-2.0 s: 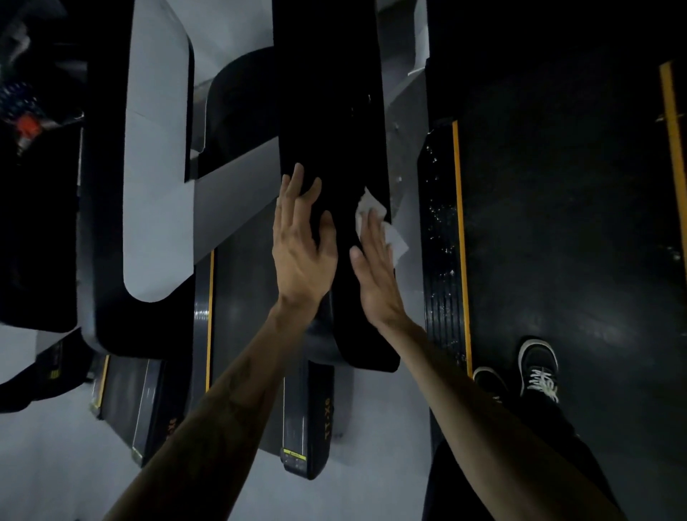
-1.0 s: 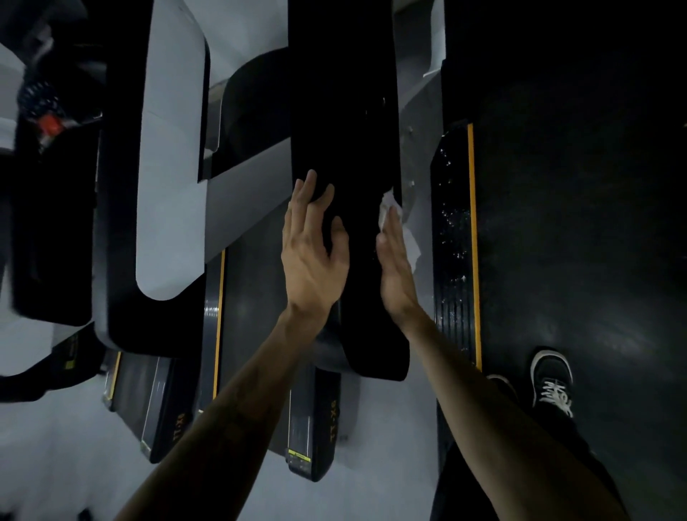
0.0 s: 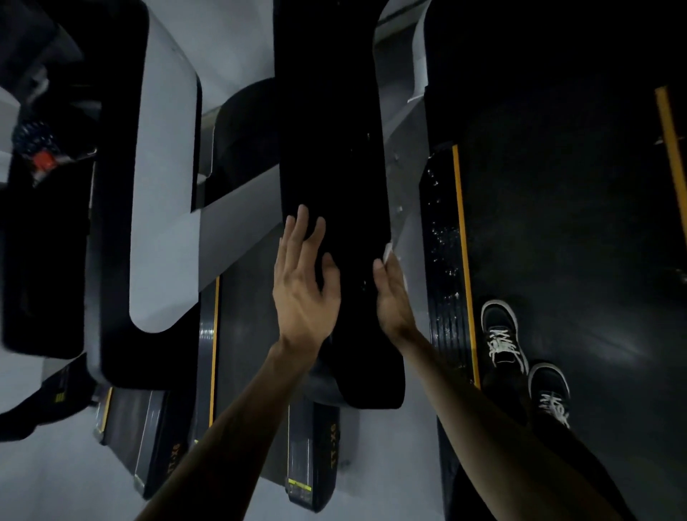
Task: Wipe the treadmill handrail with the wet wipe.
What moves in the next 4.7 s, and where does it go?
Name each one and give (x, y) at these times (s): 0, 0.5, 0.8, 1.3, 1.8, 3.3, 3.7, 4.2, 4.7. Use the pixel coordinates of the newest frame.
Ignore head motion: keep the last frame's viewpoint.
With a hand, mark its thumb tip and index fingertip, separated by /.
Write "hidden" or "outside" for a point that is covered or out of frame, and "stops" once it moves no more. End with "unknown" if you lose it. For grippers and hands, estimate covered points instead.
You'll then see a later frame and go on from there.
white wet wipe: (389, 254) (382, 210) (387, 222) (384, 228) (378, 220) (366, 194) (345, 183) (349, 154) (347, 141)
left hand: (327, 255)/(320, 221) (316, 219)/(310, 190) (316, 214)/(312, 184) (313, 213)/(313, 186) (312, 213)/(313, 183) (308, 210)/(309, 183) (301, 203)/(307, 187) (306, 129)/(310, 107) (303, 128)/(309, 105)
right hand: (376, 259)/(381, 245) (363, 224)/(377, 196) (370, 233)/(384, 217) (366, 233)/(378, 216) (361, 236)/(372, 209) (338, 195)/(357, 174) (329, 213)/(330, 183) (332, 179)/(338, 153) (334, 169)/(335, 142)

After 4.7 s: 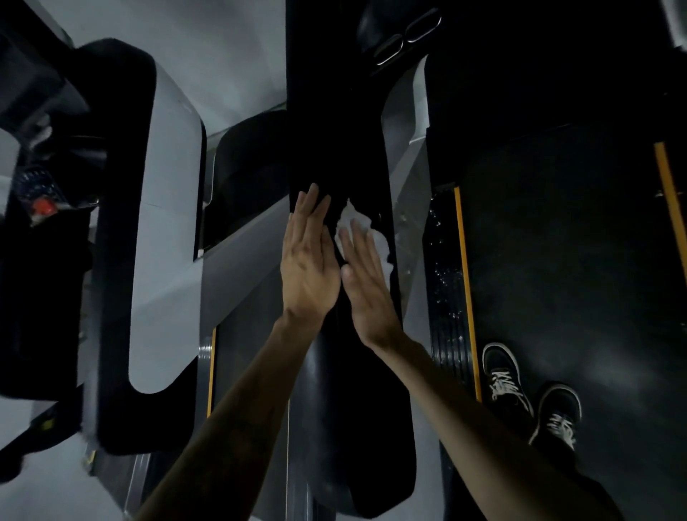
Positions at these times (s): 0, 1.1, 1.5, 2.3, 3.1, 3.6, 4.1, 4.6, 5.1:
white wet wipe: (362, 234) (380, 210) (379, 214) (387, 234) (396, 224) (385, 191) (386, 182) stops
left hand: (318, 227)/(323, 199) (331, 227)/(326, 199) (331, 226)/(328, 198) (331, 223)/(329, 193) (332, 217)/(331, 191) (330, 213)/(322, 180) (325, 206)/(319, 177) (323, 203)/(317, 176) (327, 190)/(319, 159)
right hand: (348, 265)/(349, 231) (365, 224)/(374, 200) (361, 234)/(371, 203) (374, 253)/(380, 227) (383, 229)/(387, 225) (373, 198)/(377, 188) (372, 183)/(381, 180) (374, 180)/(383, 179) (369, 183)/(382, 168)

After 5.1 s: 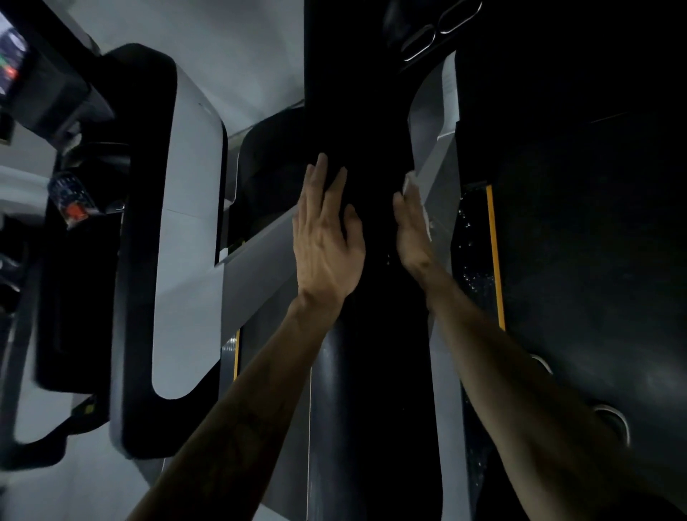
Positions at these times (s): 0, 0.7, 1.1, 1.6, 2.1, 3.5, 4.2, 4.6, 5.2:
white wet wipe: (413, 190) (398, 189) (393, 169) (384, 168) (385, 180) (387, 133) (387, 116) (392, 119) (408, 135)
left hand: (347, 206)/(339, 170) (348, 188)/(339, 158) (344, 180)/(340, 166) (346, 177)/(339, 145) (344, 174)/(339, 145) (342, 153)/(341, 137) (347, 120)/(351, 95) (353, 122)/(355, 97) (356, 127)/(360, 104)
right hand: (394, 193)/(408, 175) (379, 219)/(390, 187) (371, 194)/(383, 159) (367, 195)/(366, 162) (367, 211)/(364, 176) (370, 144)/(373, 118) (372, 136)/(375, 111) (377, 140)/(383, 115) (394, 146)/(405, 133)

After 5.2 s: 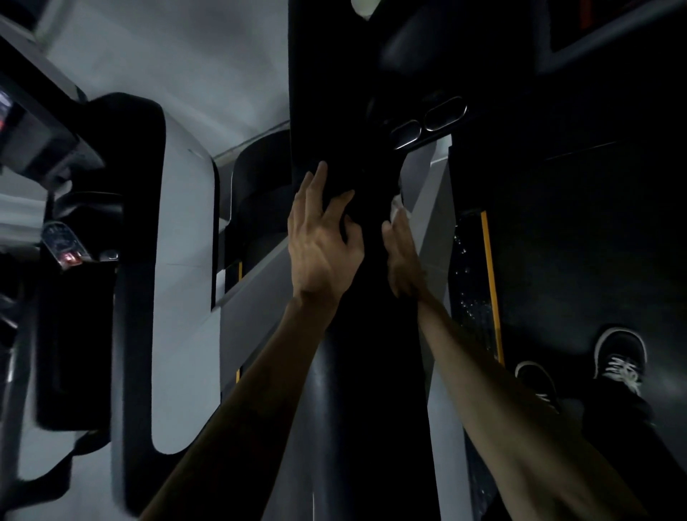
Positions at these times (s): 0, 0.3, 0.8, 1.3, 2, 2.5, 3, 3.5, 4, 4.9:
white wet wipe: (398, 208) (388, 199) (393, 192) (403, 209) (410, 204) (548, 97) hidden hidden hidden hidden
left hand: (344, 220)/(348, 193) (344, 222)/(348, 197) (346, 223)/(350, 203) (346, 223)/(350, 203) (364, 216)/(352, 191) (482, 157)/(464, 94) unknown
right hand: (384, 224)/(395, 203) (376, 224)/(385, 195) (386, 214)/(391, 194) (394, 220)/(393, 209) (414, 236)/(413, 204) (545, 163)/(545, 79) unknown

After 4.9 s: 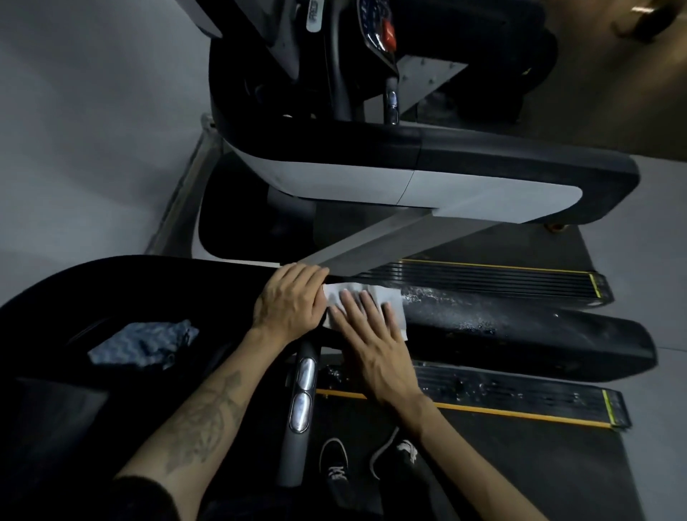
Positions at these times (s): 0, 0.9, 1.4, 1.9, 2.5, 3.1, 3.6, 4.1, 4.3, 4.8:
white wet wipe: (365, 307) (382, 296) (383, 309) (368, 299) (382, 284) (373, 286) (361, 276) (372, 275) (392, 289) (368, 276)
right hand: (353, 347)/(342, 302) (366, 346)/(367, 293) (355, 357)/(367, 308) (340, 340)/(349, 295) (353, 313)/(364, 279) (341, 310)/(351, 279) (347, 284)/(346, 274) (367, 280)/(369, 284) (354, 295)/(364, 284) (363, 285)/(367, 281)

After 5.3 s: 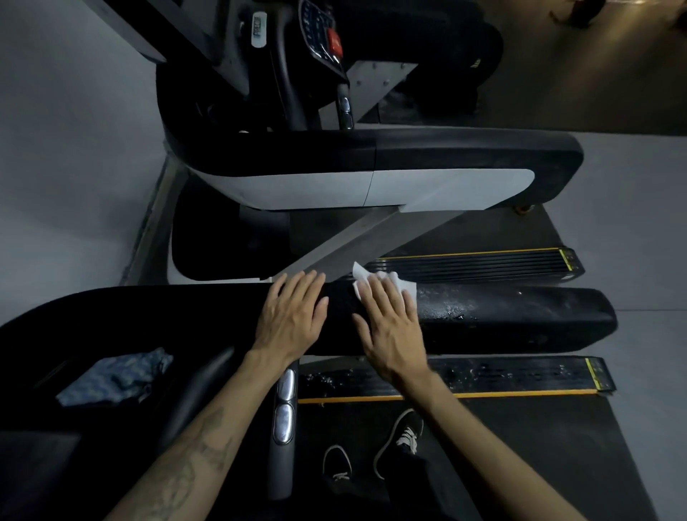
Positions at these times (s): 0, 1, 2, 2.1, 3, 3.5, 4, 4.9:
white wet wipe: (383, 286) (370, 301) (403, 310) (385, 309) (423, 305) (417, 310) (414, 295) (421, 284)
left hand: (322, 296)/(316, 275) (325, 304)/(319, 279) (327, 304)/(321, 278) (327, 305)/(321, 278) (368, 289)/(356, 281) stops
right hand: (357, 315)/(365, 282) (338, 338)/(348, 300) (368, 338)/(385, 304) (353, 341)/(363, 301) (393, 338)/(404, 301) (381, 343)/(403, 306) (378, 324)/(393, 290) (397, 288)/(391, 276)

